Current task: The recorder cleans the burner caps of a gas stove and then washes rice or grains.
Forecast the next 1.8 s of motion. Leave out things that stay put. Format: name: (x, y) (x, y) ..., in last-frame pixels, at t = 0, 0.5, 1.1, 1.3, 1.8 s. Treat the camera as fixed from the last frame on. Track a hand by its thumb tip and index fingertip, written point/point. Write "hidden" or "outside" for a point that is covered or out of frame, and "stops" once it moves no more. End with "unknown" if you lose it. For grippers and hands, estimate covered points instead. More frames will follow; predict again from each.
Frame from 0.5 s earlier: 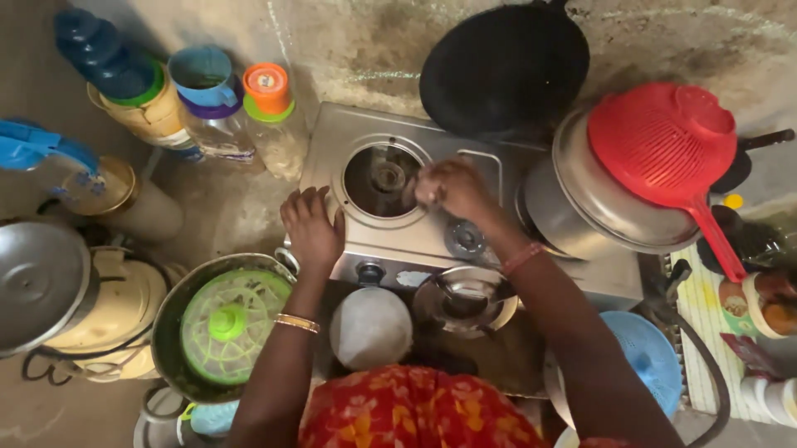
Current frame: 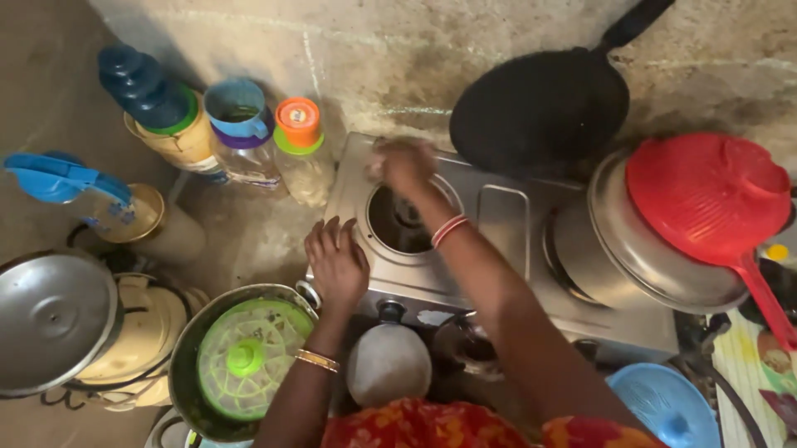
small brownish wiping cloth: (394, 161) (397, 156) (364, 146) (343, 192) (429, 276)
left hand: (357, 245)/(350, 218) (366, 242)/(345, 217) (372, 241)/(344, 214) (374, 245)/(340, 216) (322, 264)/(312, 247)
right hand: (376, 169)/(368, 167) (357, 200)/(347, 192) (348, 152)/(347, 139) (337, 209)/(333, 189) (439, 293)/(410, 278)

